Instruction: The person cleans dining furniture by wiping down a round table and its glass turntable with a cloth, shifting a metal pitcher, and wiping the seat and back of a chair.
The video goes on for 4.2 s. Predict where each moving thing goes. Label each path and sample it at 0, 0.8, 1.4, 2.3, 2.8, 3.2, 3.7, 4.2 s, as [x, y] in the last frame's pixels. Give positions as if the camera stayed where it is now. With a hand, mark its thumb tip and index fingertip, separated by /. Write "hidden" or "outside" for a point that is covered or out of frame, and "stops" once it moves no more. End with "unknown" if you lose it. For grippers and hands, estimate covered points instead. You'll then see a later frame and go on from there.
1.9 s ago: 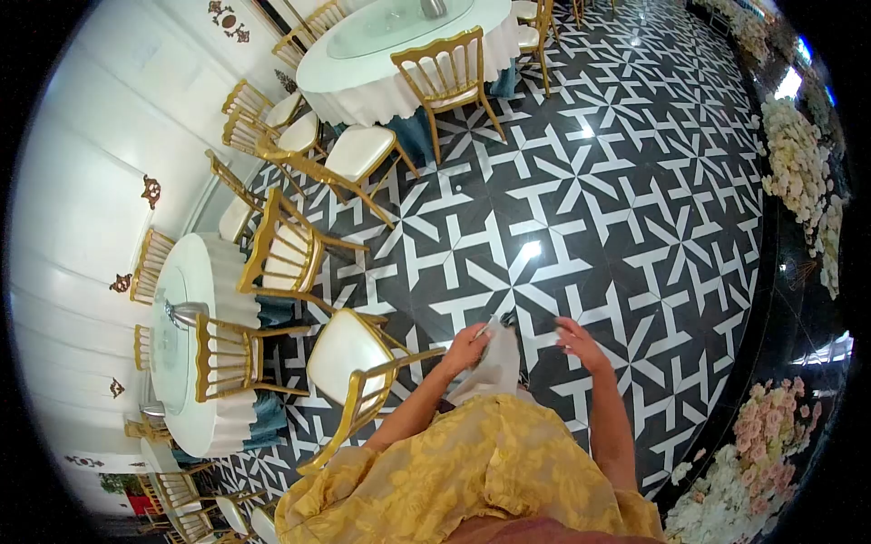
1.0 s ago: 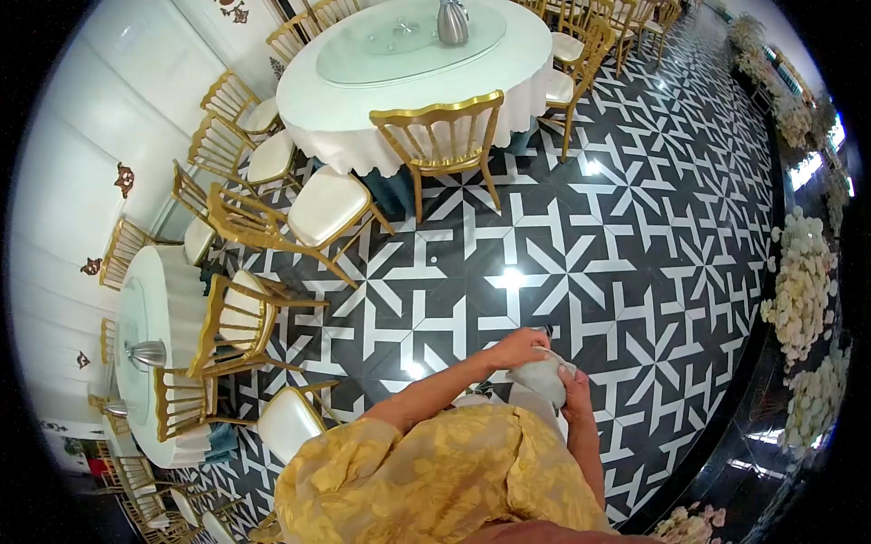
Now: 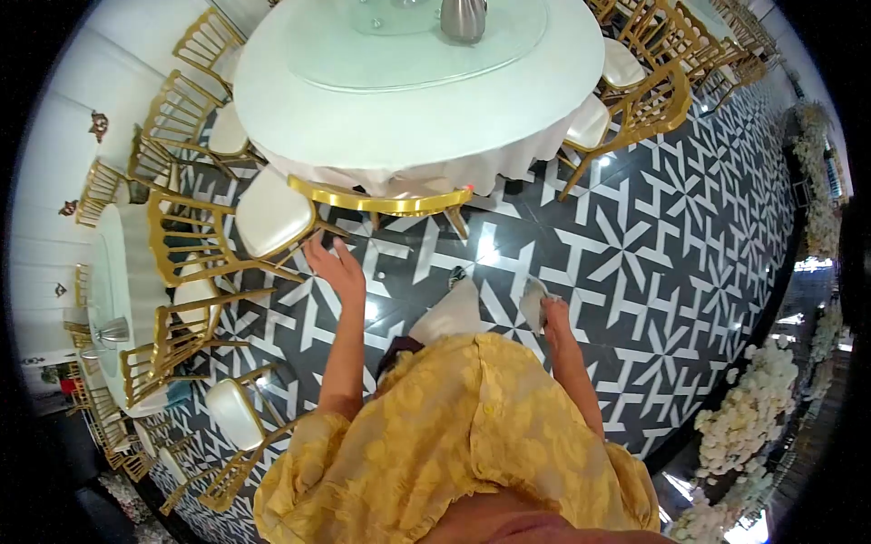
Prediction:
grey cleaning cloth: [533, 306] [528, 87] [486, 93] [437, 105] [542, 88] [451, 150] [551, 80] [437, 160]
gold chair with red sticker: [385, 204] [383, 221] [381, 232] [383, 228] [391, 230] [387, 226] [392, 220] [391, 216]
left hand: [339, 241]/[317, 235] [373, 178]/[366, 188] [371, 185]/[367, 191] stops
right hand: [543, 300]/[540, 296] [540, 105]/[538, 96] [498, 105]/[491, 96] [446, 118]/[439, 108] [551, 94]/[551, 88] [477, 151]/[467, 145] [541, 96]/[543, 87] [443, 154]/[435, 150]

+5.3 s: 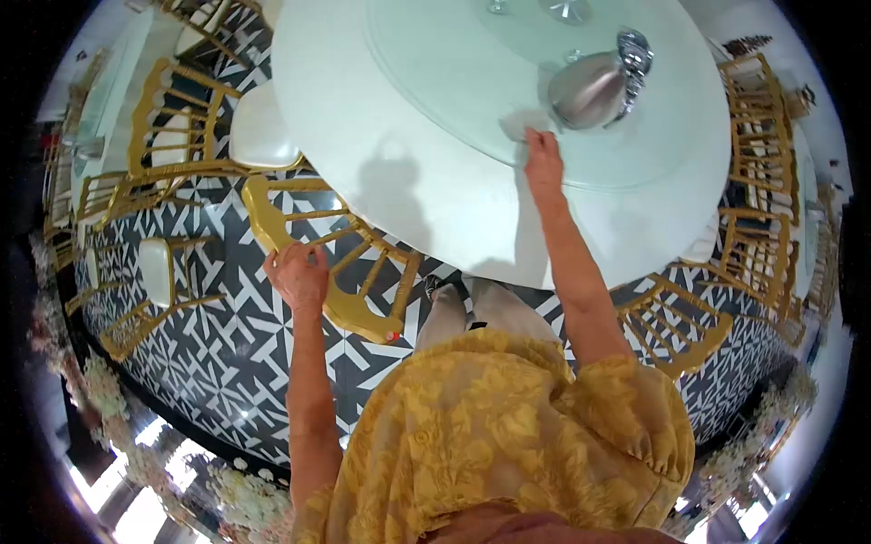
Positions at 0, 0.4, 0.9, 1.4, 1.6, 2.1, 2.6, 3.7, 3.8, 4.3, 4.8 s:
grey cleaning cloth: [523, 125] [525, 136] [417, 142] [649, 149] [611, 110] [641, 107] [500, 119] [461, 208] [518, 206] [613, 203] [620, 183]
round glass turntable: [533, 68] [536, 74] [553, 67] [548, 59] [554, 60] [544, 67] [555, 73] [549, 100] stops
steel pitcher: [596, 86] [599, 99] [583, 91] [536, 60] [540, 57] [514, 47] [536, 41] [524, 60] stops
right hand: [536, 148]/[528, 130] [522, 158]/[525, 145] [439, 156]/[432, 145] [659, 165]/[660, 160] [608, 126]/[606, 119] [646, 122]/[644, 113] [521, 138]/[513, 129] [472, 232]/[464, 218] [533, 229]/[522, 219] [611, 235]/[612, 218] [620, 208]/[618, 195]

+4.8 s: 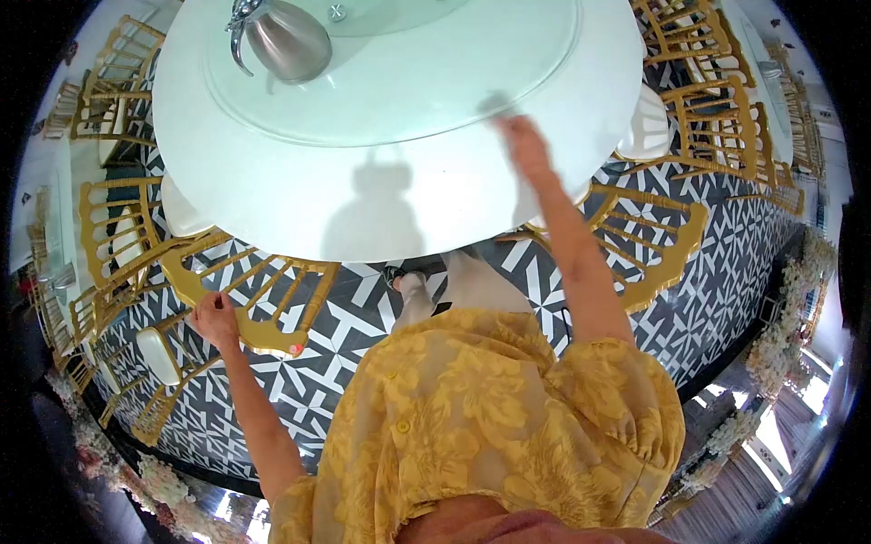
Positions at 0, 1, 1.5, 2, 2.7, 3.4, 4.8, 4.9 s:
grey cleaning cloth: [497, 106] [473, 76] [331, 131] [545, 59] [341, 51] [365, 96] [509, 98] [567, 86]
round glass turntable: [392, 52] [379, 29] [381, 28] [381, 32] [386, 32] [387, 30] [355, 18] [355, 18]
steel pitcher: [286, 39] [272, 36] [248, 25] [239, 10] outside outside outside outside
right hand: [507, 132]/[501, 120] [469, 92]/[474, 95] [345, 168]/[332, 149] [540, 74]/[540, 60] [347, 66]/[340, 54] [367, 118]/[357, 104] [532, 122]/[521, 104] [574, 111]/[572, 95]

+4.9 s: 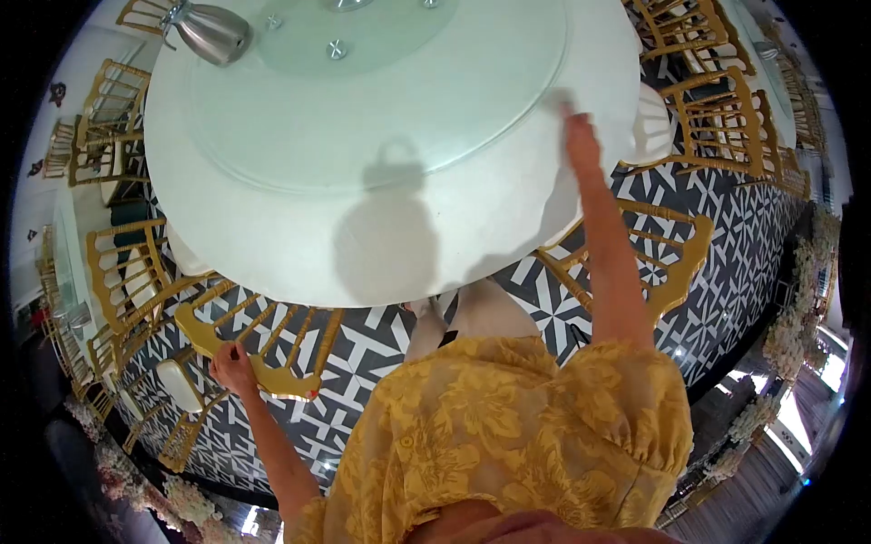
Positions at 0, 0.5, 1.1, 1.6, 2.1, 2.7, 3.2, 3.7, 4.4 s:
grey cleaning cloth: [562, 103] [484, 185] [598, 138] [361, 201] [375, 187] [221, 194] [201, 219] [211, 217] [330, 347]
gold chair with red sticker: [259, 343] [259, 342] [262, 344] [257, 341] [241, 362] [212, 346] stops
left hand: [237, 347]/[236, 350] [238, 344]/[237, 349] [238, 348]/[239, 351] [238, 346]/[239, 350] [226, 393]/[223, 381] [205, 373]/[210, 371] [127, 330]/[123, 326] [111, 298]/[109, 296] [113, 291]/[114, 296]
right hand: [571, 130]/[569, 113] [511, 212]/[496, 197] [591, 162]/[597, 151] [374, 231]/[366, 210] [385, 207]/[383, 185] [231, 219]/[227, 201] [208, 223]/[205, 215] [220, 230]/[215, 218] [327, 366]/[330, 362]

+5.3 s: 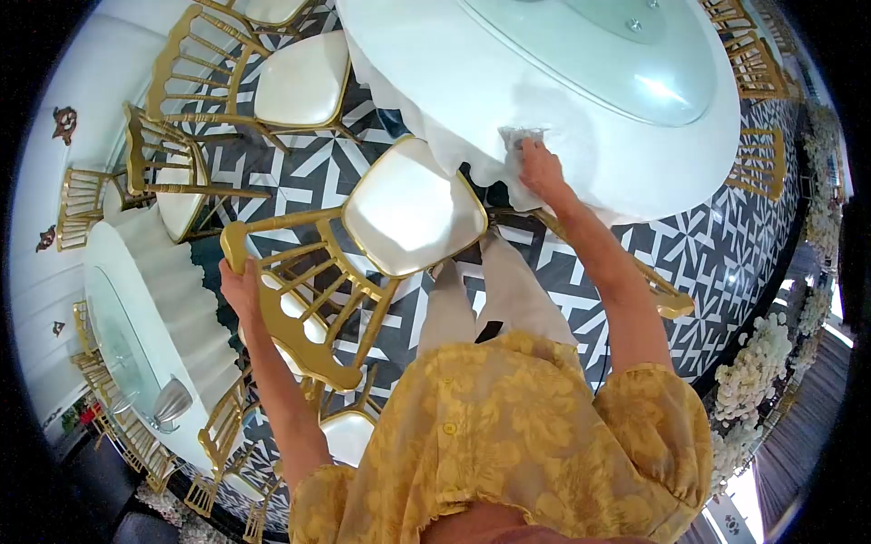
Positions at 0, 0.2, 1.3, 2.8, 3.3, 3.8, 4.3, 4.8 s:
grey cleaning cloth: [519, 141] [496, 132] [593, 121] [449, 28] [427, 38] [406, 70] [406, 73] [415, 130]
right hand: [524, 170]/[524, 151] [505, 154]/[502, 137] [586, 145]/[592, 135] [446, 52]/[450, 40] [446, 62]/[433, 42] [427, 94]/[410, 76] [426, 92]/[408, 75] [433, 129]/[418, 113]

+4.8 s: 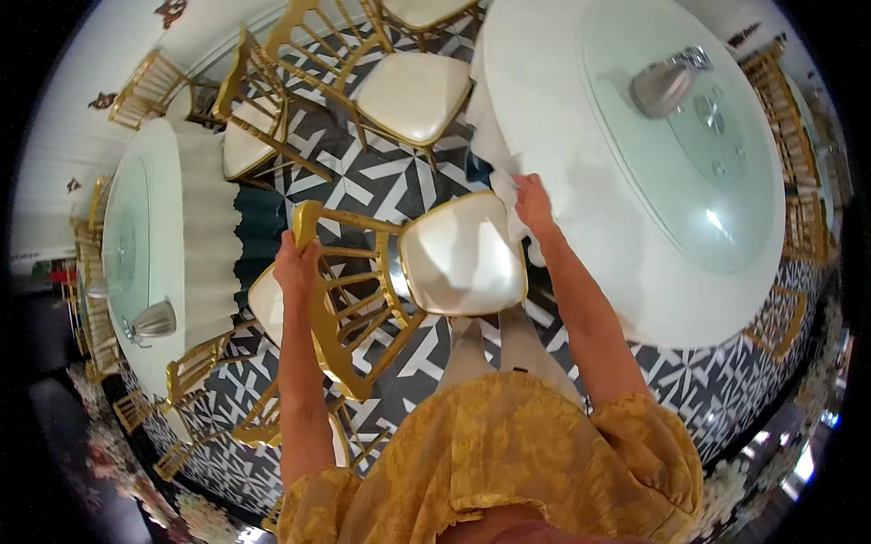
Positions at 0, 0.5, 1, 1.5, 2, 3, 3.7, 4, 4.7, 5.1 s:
grey cleaning cloth: [505, 188] [511, 265] [497, 316] [521, 361] [516, 388] [454, 406] [431, 408] [450, 406] [519, 404] [533, 427]
left hand: [315, 241]/[299, 236] [313, 239]/[296, 234] [314, 242]/[288, 222] [511, 362]/[512, 361] [507, 391]/[503, 395] [444, 414]/[444, 419] [430, 411]/[418, 396] [451, 416]/[432, 390] [511, 413]/[510, 393] [527, 429]/[533, 418]
right hand: [520, 194]/[513, 174] [516, 272]/[507, 254] [492, 319]/[488, 307] [524, 375]/[516, 356] [528, 388]/[517, 376] [473, 399]/[461, 382] [445, 412]/[435, 397] [465, 410]/[456, 393] [529, 412]/[528, 398] [536, 436]/[538, 428]

